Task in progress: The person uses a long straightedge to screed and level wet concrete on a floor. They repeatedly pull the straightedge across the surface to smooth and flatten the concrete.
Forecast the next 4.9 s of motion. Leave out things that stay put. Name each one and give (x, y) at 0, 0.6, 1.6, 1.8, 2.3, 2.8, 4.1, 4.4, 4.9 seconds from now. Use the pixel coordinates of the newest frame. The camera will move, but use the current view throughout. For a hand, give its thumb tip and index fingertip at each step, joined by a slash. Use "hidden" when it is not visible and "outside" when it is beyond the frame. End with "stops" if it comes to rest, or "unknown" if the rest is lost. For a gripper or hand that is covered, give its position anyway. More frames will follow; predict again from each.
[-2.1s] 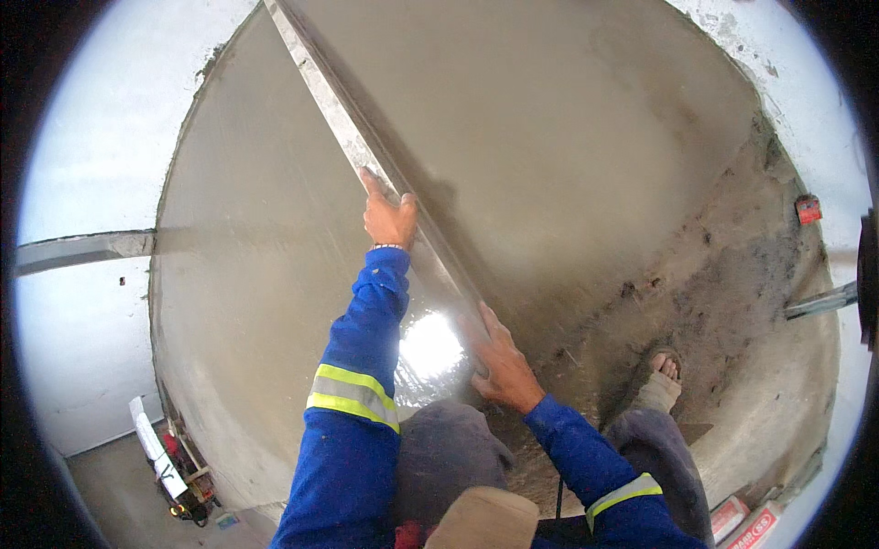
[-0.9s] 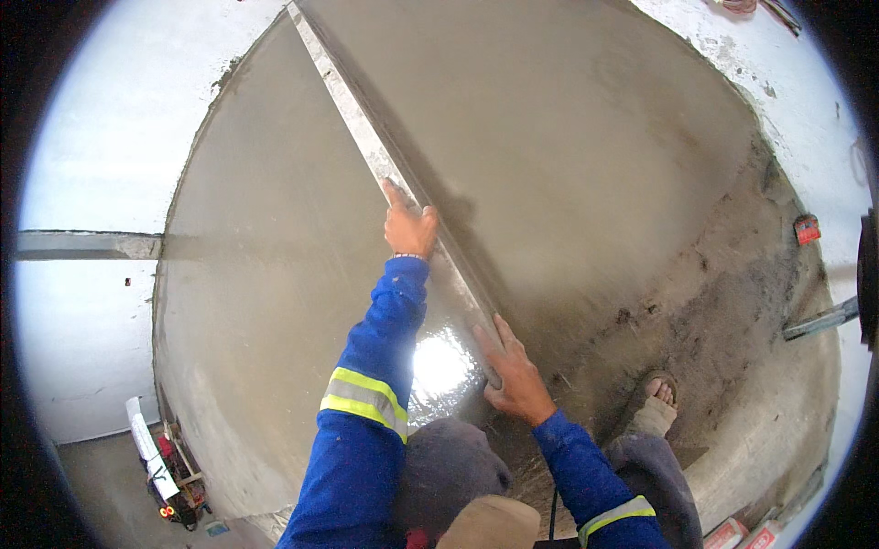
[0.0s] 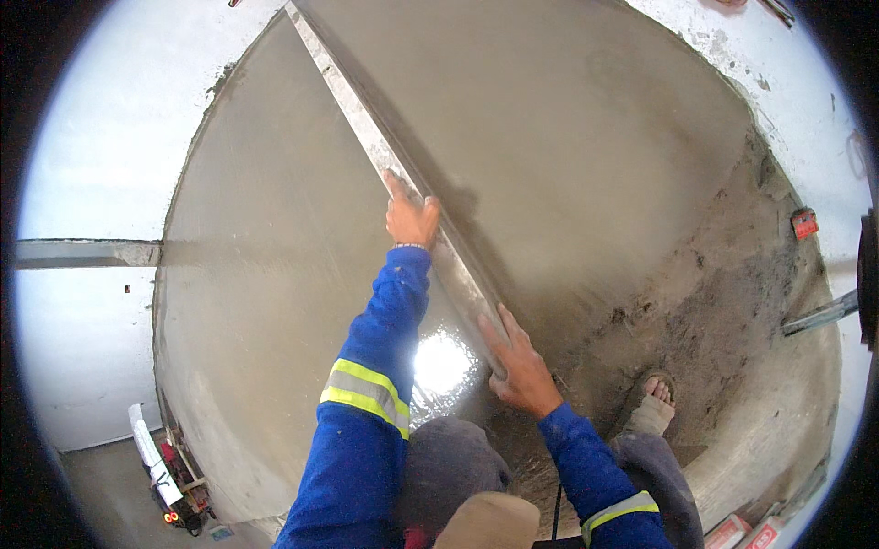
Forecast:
long aluminum straightedge: (394, 169) (393, 165) (396, 166) (401, 164) (394, 182) (386, 168) (411, 157) (417, 152) (422, 130)
left hand: (431, 201)/(381, 172) (430, 195)/(381, 166) (433, 194)/(381, 166) (433, 190)/(382, 160) (429, 219)/(381, 184) (432, 214)/(380, 180) (446, 202)/(398, 164) (452, 193)/(402, 158) (458, 177)/(409, 143)

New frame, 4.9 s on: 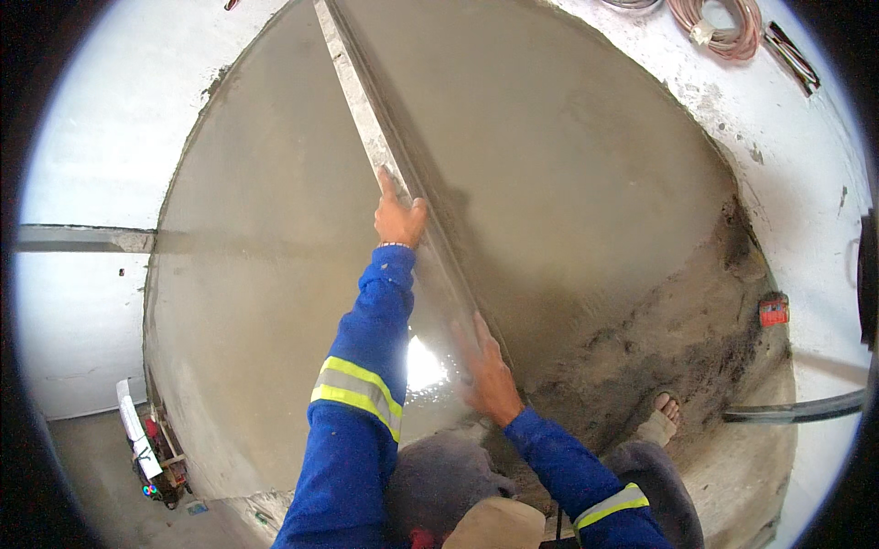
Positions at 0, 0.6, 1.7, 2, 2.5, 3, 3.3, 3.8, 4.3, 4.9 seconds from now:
long aluminum straightedge: (386, 163) (404, 151) (421, 134) (426, 130) (437, 122) (449, 120) (452, 110) (460, 99) (460, 98) (470, 106)
left hand: (422, 204)/(379, 170) (435, 190)/(391, 158) (452, 172)/(406, 139) (455, 167)/(411, 134) (468, 164)/(422, 131) (474, 151)/(428, 118) (478, 146)/(433, 112) (477, 126)/(433, 94) (475, 125)/(434, 95) (486, 132)/(444, 99)
right hand: (464, 381)/(459, 325) (478, 370)/(471, 312) (496, 356)/(493, 294) (500, 353)/(498, 291) (510, 352)/(508, 288) (518, 340)/(517, 273) (522, 333)/(523, 266) (522, 307)/(525, 237) (519, 309)/(524, 239) (527, 320)/(535, 253)

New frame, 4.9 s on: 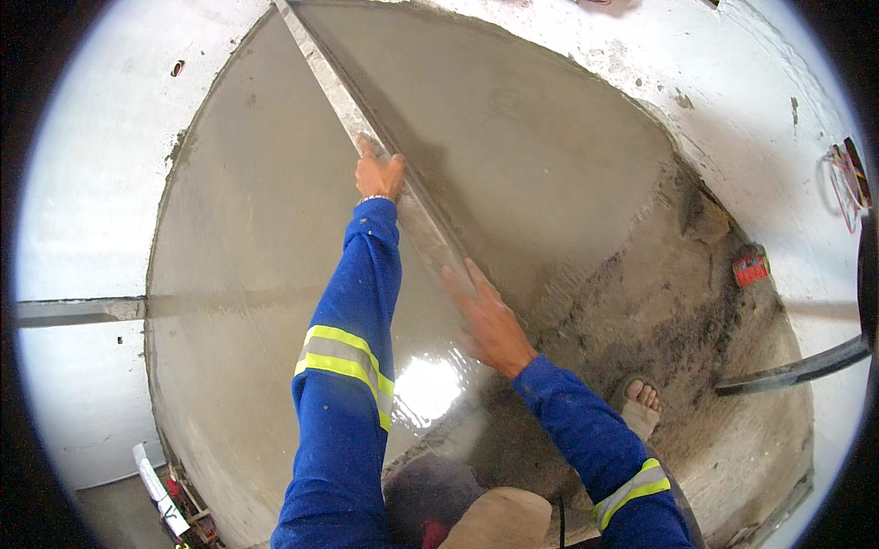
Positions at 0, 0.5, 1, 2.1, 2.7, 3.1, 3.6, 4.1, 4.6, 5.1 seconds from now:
long aluminum straightedge: (368, 140) (378, 157) (386, 175) (391, 238) (443, 315) (471, 312) (507, 349) (536, 356) (568, 357) (504, 330)
left hand: (398, 157)/(355, 136) (412, 175)/(365, 151) (434, 200)/(381, 171) (449, 244)/(388, 213) (513, 353)/(445, 313) (503, 329)/(420, 289) (470, 324)/(491, 263) (500, 328)/(541, 319) (579, 462)/(605, 457) (520, 407)/(553, 396)
right hand: (463, 333)/(450, 267) (479, 356)/(465, 296) (503, 392)/(488, 336) (515, 441)/(503, 400) (550, 508)/(548, 479) (563, 531)/(567, 505) outside/(606, 533) outside outside outside/(632, 543)

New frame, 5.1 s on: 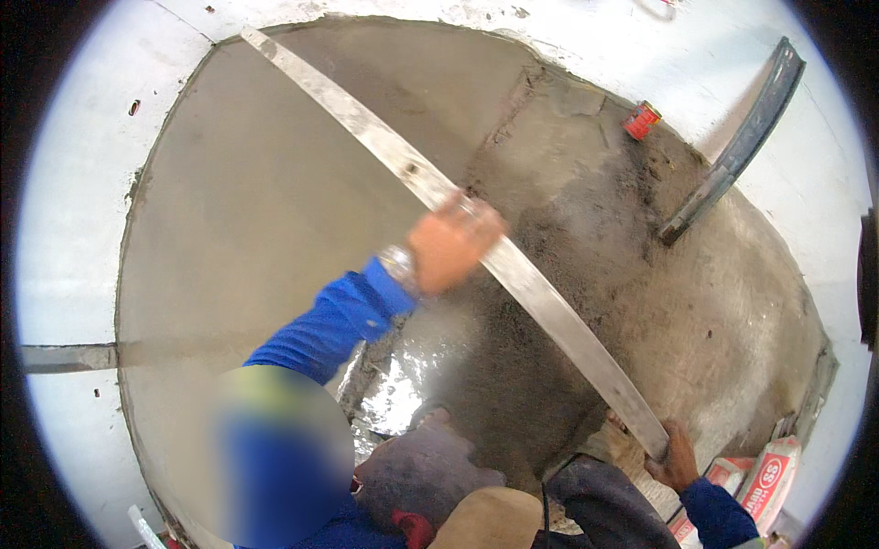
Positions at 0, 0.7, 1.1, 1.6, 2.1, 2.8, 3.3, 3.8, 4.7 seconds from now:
long aluminum straightedge: (442, 198) (338, 197) (326, 194) (328, 186) (334, 189) (368, 205) (414, 225) (474, 262) (546, 287)
left hand: (472, 248)/(497, 226) (289, 158)/(309, 136) (283, 153)/(303, 134) (285, 150)/(304, 131) (289, 150)/(308, 132) (321, 168)/(344, 146) (369, 184)/(386, 167) (428, 218)/(446, 198) (571, 342)/(593, 331)
right hand: (647, 460)/(663, 426) (451, 370)/(469, 329) (421, 363)/(440, 322) (414, 354)/(436, 316) (426, 360)/(448, 321) (489, 404)/(511, 361) (541, 434)/(566, 395) (590, 463)/(611, 426) (641, 514)/(660, 489)

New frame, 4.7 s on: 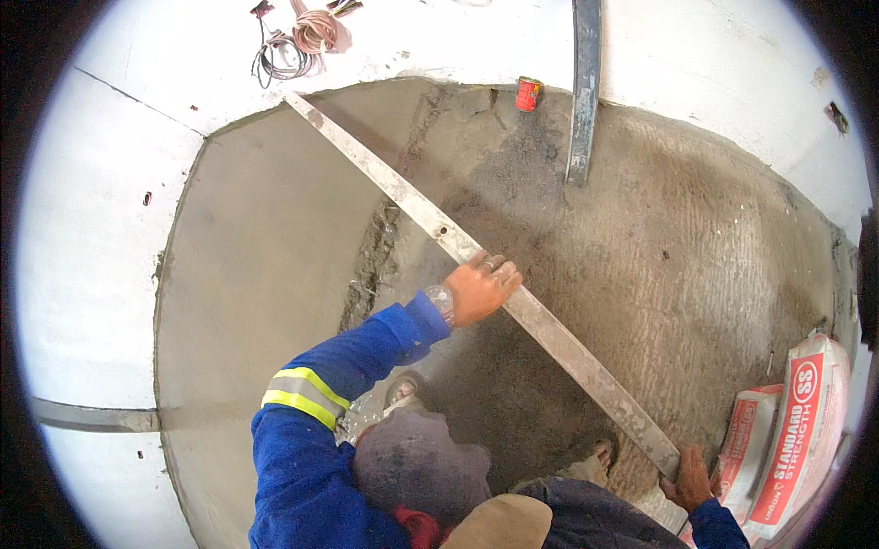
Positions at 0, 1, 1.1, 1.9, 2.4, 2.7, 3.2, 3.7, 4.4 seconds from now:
long aluminum straightedge: (467, 251) (478, 289) (460, 270) (368, 280) (341, 270) (321, 263) (309, 248) (309, 241) (311, 237)
left hand: (498, 291)/(516, 276) (529, 385)/(576, 371) (504, 366)/(551, 351) (355, 283)/(376, 263) (294, 242)/(311, 223) (278, 221)/(290, 205) (275, 207)/(284, 195) (277, 200)/(285, 189) (276, 196)/(287, 184)
right hand: (663, 481)/(680, 448) (607, 497)/(640, 467) (599, 500)/(633, 473) (527, 463)/(543, 420) (514, 453)/(519, 407) (455, 424)/(464, 377) (409, 378)/(412, 350) (396, 364)/(403, 338) (396, 357)/(400, 329)

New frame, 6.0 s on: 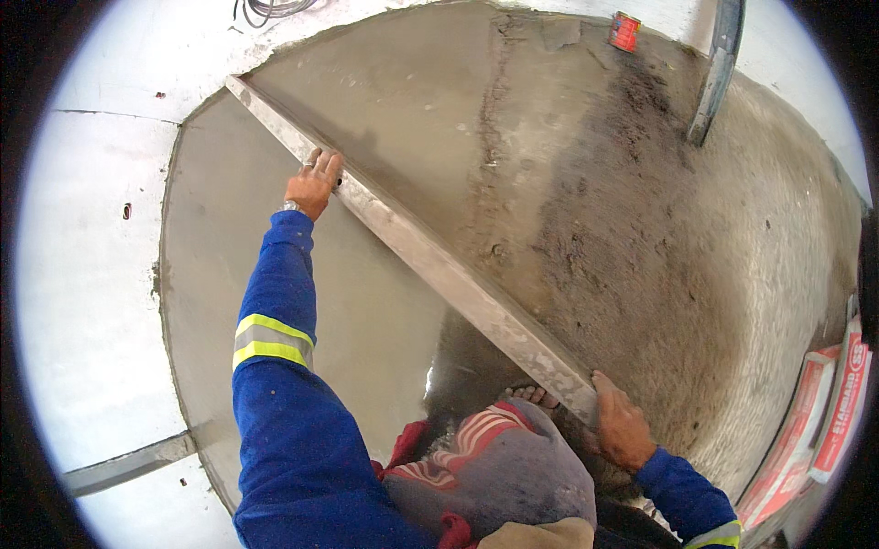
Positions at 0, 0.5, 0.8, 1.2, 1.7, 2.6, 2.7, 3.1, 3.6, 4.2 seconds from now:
long aluminum straightedge: (405, 242) (453, 261) (481, 277) (521, 305) (570, 322) (631, 305) (639, 314) (674, 318) (664, 319) (585, 352)
left hand: (321, 180)/(336, 158) (368, 191)/(378, 170) (390, 202)/(402, 180) (442, 231)/(458, 207) (512, 266)/(531, 243) (660, 385)/(684, 371) (670, 399)/(692, 386) (696, 433)/(718, 423) (704, 468)/(718, 457) (642, 489)/(682, 472)
right hand: (590, 428)/(600, 378) (629, 453)/(644, 406) (642, 465)/(659, 421) (662, 486)/(682, 447) (681, 503)/(703, 465) (695, 536)/(716, 514) (693, 541)/(714, 520) outside/(708, 542) outside (734, 539)/(752, 518)

